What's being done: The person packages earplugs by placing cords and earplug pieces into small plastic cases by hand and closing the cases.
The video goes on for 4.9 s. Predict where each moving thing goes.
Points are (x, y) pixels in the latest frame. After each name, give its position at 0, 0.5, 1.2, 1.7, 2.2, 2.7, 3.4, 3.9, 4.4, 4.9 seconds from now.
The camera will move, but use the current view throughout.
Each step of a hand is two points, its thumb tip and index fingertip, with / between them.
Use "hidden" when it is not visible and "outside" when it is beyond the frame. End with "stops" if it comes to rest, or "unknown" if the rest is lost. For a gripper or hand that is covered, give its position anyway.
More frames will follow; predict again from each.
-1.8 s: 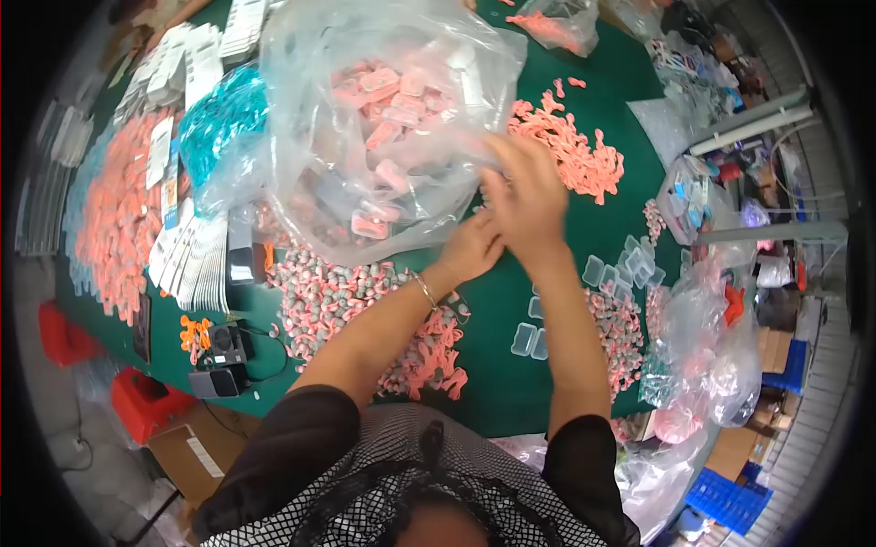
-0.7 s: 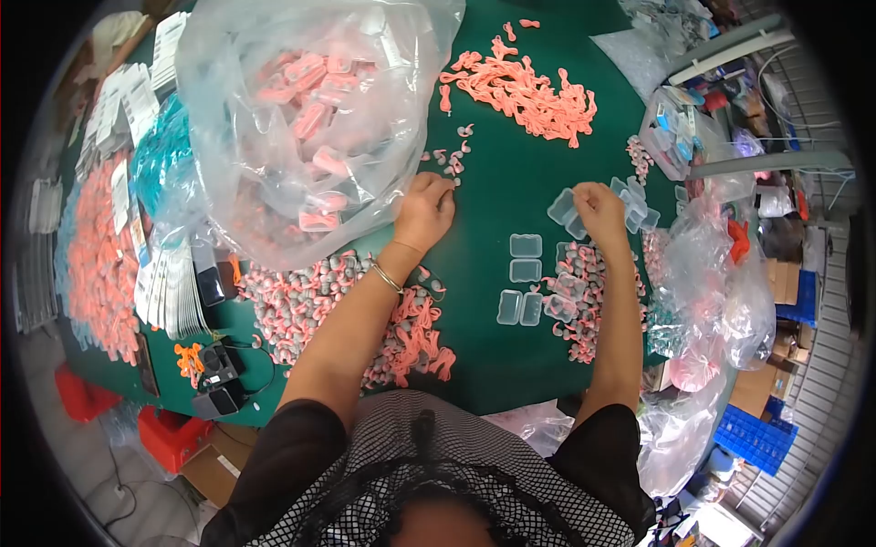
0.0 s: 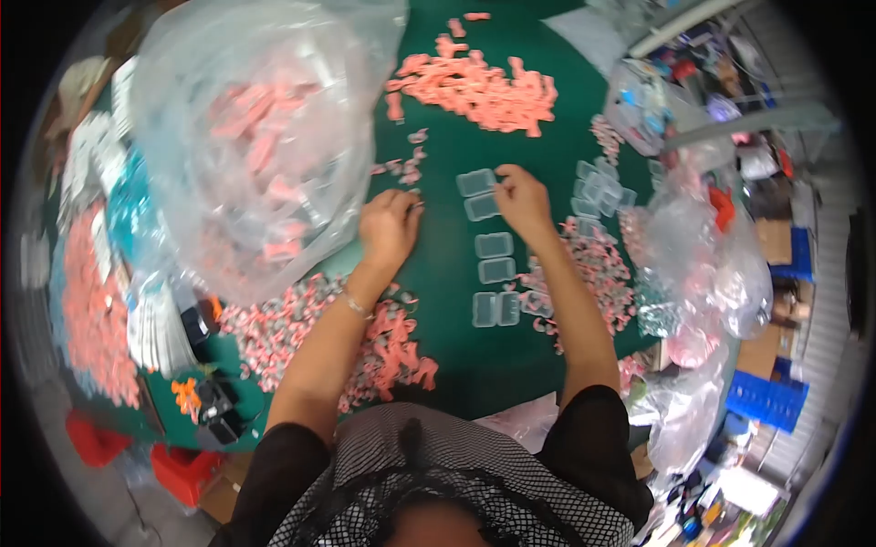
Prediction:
clear hinged plastic case: (495, 257) (495, 257) (495, 257) (495, 257) (495, 257) (495, 257) (495, 257) (495, 257) (489, 247) (483, 236)
coiled orange cord: hidden hidden hidden hidden (507, 133) (492, 201) (485, 203) (474, 177) hidden hidden
pink and grey earplug: hidden hidden (517, 186) (490, 205) (487, 209) hidden hidden hidden hidden hidden
left hand: (418, 207)/(413, 200) (429, 207)/(430, 200) (471, 209)/(470, 204) (481, 221)/(475, 200) (479, 222)/(475, 195) (478, 225)/(476, 197) (481, 217)/(475, 189) (465, 200)/(460, 188) (472, 212)/(471, 201) (439, 200)/(440, 188)
right hand: (496, 186)/(499, 173) (601, 140)/(603, 137) (522, 183)/(522, 177) (496, 190)/(497, 183) (507, 131)/(510, 126) (504, 200)/(505, 194) (497, 203)/(492, 186) (475, 192)/(473, 173) (370, 146)/(348, 131) (491, 216)/(491, 210)

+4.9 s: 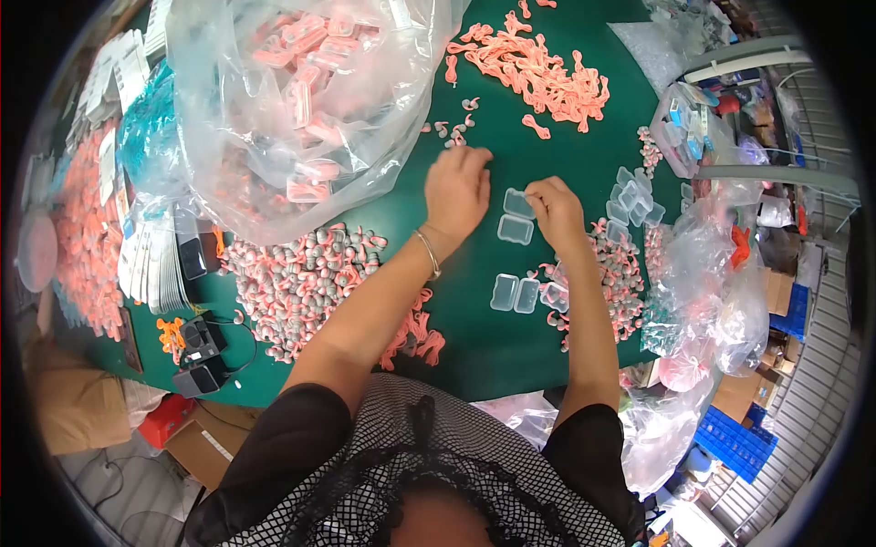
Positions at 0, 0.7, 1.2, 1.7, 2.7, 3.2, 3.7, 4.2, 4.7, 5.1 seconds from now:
clear hinged plastic case: (517, 217) (511, 192) (511, 192) (512, 189) (510, 186) (510, 185) (509, 186) (512, 186) (515, 199) (508, 201)
coiled orange cord: (537, 126) (537, 126) (537, 126) (537, 126) (537, 126) (536, 126) (509, 190) (514, 198) (513, 199) (505, 202)
pink and grey earplug: hidden hidden (489, 180) (501, 198) (513, 198) (516, 199) hidden hidden hidden hidden
left hand: (484, 172)/(489, 160) (477, 168)/(477, 164) (489, 181)/(488, 173) (498, 203)/(498, 195) (502, 211)/(500, 193) (502, 211)/(505, 183) (503, 212)/(502, 184) (503, 211)/(502, 186) (505, 207)/(506, 184) (499, 202)/(493, 193)
right hand: (529, 199)/(531, 194) (648, 157)/(649, 154) (607, 158)/(607, 154) (516, 210)/(516, 203) (564, 171)/(565, 167) (556, 136)/(560, 128) (519, 195)/(523, 189) (525, 180)/(524, 162) (525, 209)/(523, 188) (508, 209)/(508, 192)

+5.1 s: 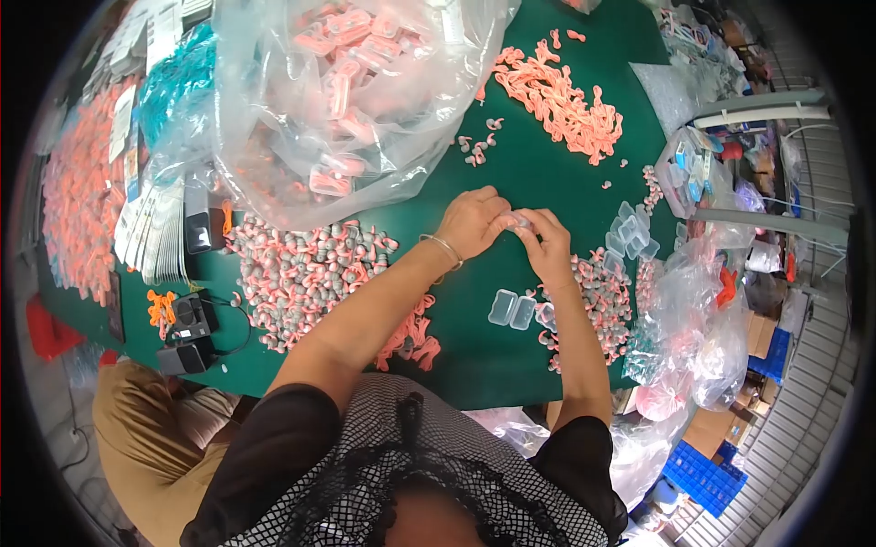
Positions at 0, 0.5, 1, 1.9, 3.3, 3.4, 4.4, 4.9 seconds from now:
clear hinged plastic case: (519, 222) (515, 233) (513, 200) hidden hidden hidden hidden hidden
clear hinged plastic case: (512, 310) (512, 310) (512, 310) (535, 207) (539, 202) (539, 203) (542, 208) (538, 211)
coiled orange cord: hidden hidden hidden hidden hidden hidden (572, 147) (541, 215)
left hand: (512, 221)/(507, 212) (512, 239)/(508, 221) (495, 199)/(490, 180) (479, 168)/(483, 159) (531, 212)/(539, 210) (530, 214)/(540, 212) (526, 229)/(538, 202) (522, 233)/(534, 206)
right hand: (518, 229)/(520, 213) (520, 241)/(520, 221) (526, 242)/(535, 216) (551, 203)/(556, 195) (545, 220)/(548, 212) (545, 221)/(548, 213) (572, 151)/(572, 144) (553, 225)/(552, 216)

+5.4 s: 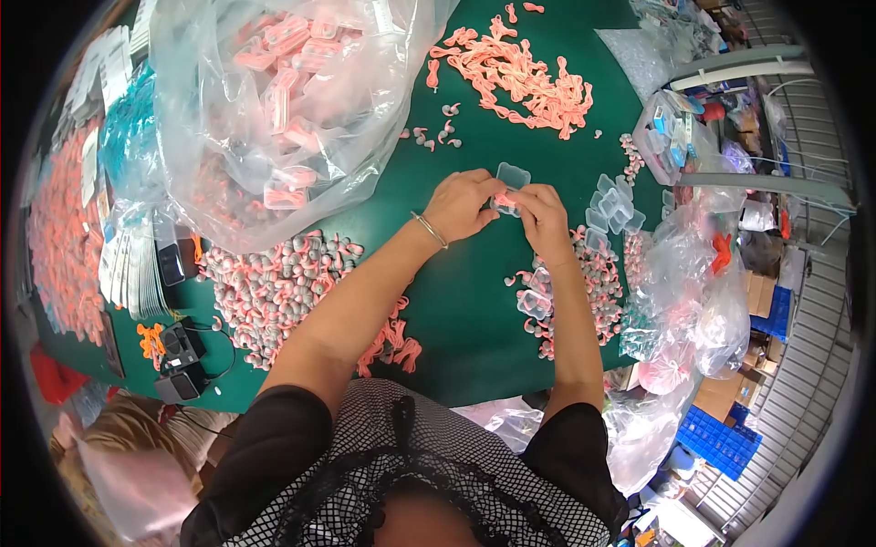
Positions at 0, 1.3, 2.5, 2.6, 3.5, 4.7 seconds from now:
clear hinged plastic case: (538, 295) (538, 295) (538, 295) (538, 295) (505, 200) (505, 197)
left hand: (493, 215)/(504, 189) (488, 199)/(481, 184) (461, 148)/(464, 144) (473, 154)/(468, 150) (496, 212)/(495, 205) (492, 225)/(497, 198)
right hand: (520, 206)/(513, 196) (509, 228)/(513, 206) (532, 166)/(530, 162) (565, 151)/(564, 144) (514, 215)/(517, 210) (514, 207)/(512, 200)

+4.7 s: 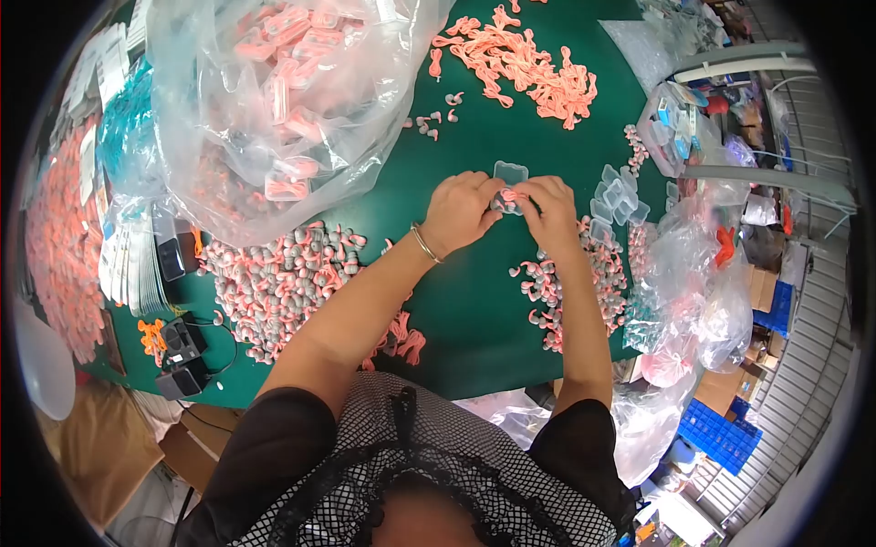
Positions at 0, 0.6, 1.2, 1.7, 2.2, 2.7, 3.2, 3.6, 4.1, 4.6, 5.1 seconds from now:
clear hinged plastic case: (509, 187) (509, 191) (497, 217) hidden hidden hidden hidden hidden hidden hidden hidden
clear hinged plastic case: hidden hidden hidden (602, 226) (524, 179) stops
coiled orange cord: (512, 197) (508, 200) (497, 218) hidden hidden hidden hidden hidden hidden hidden hidden
coiled orange cord: hidden hidden hidden hidden hidden hidden hidden hidden hidden (548, 108) (528, 183)
left hand: (496, 215)/(501, 188) (500, 215)/(503, 183) (493, 212)/(490, 204) (300, 69)/(289, 56) (454, 118)/(457, 108) (478, 152)/(481, 146) (480, 154)/(487, 147) (512, 194)/(517, 189) (507, 199)/(522, 170) stops
right hand: (519, 197)/(517, 190) (526, 188)/(526, 171) (511, 221)/(513, 205) (601, 219)/(604, 211) (528, 180)/(529, 169) (626, 138)/(629, 134) (616, 139)/(621, 139) (538, 198)/(536, 188) (532, 187)/(533, 174) (552, 116)/(551, 107) (532, 188)/(535, 181)

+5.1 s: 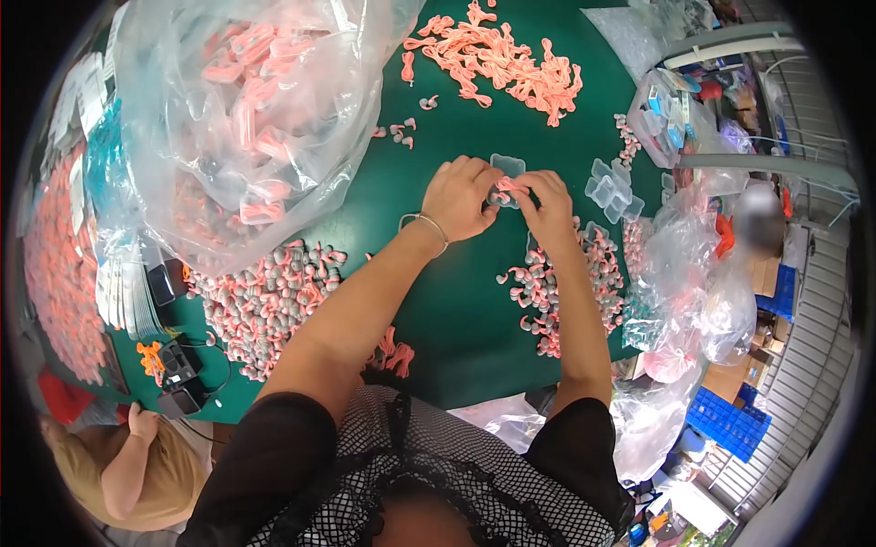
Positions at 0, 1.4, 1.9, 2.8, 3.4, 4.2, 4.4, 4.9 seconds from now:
clear hinged plastic case: (505, 181) (505, 153) hidden hidden hidden hidden hidden hidden
left hand: (490, 205)/(500, 177) (486, 172)/(485, 157) (480, 178)/(486, 167) (461, 177)/(472, 166) (417, 152)/(416, 144) (486, 187)/(488, 179) (494, 195)/(495, 189) (492, 203)/(495, 179)
right hand: (515, 190)/(518, 183) (499, 166)/(498, 144) (331, 83)/(311, 63) (537, 159)/(536, 149) (595, 156)/(595, 150) (525, 196)/(528, 186) (515, 197)/(515, 187) (516, 216)/(508, 207)

